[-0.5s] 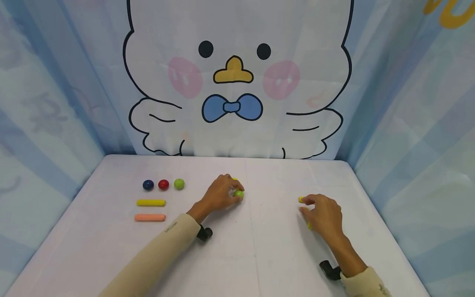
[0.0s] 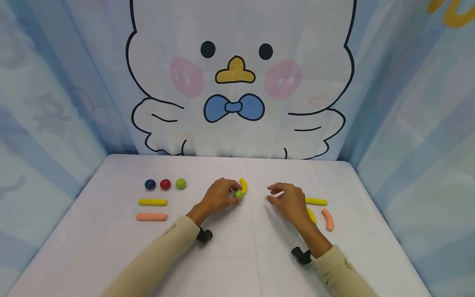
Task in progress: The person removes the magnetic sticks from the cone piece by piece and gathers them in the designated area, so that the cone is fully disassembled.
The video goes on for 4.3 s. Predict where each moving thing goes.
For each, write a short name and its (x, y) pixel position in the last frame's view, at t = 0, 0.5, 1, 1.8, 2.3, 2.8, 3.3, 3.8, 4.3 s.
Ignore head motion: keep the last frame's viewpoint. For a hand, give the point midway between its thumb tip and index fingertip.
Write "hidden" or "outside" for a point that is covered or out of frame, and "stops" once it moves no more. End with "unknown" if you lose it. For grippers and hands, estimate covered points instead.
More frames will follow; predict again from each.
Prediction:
green magnetic ball: (238, 195) (239, 196) (238, 198) (226, 194) (208, 180) (184, 169) (175, 169) (175, 172) hidden
left hand: (243, 194) (243, 196) (243, 198) (229, 193) (211, 181) (187, 168) (179, 168) (178, 169) (193, 167)
right hand: (269, 192) (250, 184) (247, 184) (246, 185) (246, 187) stops

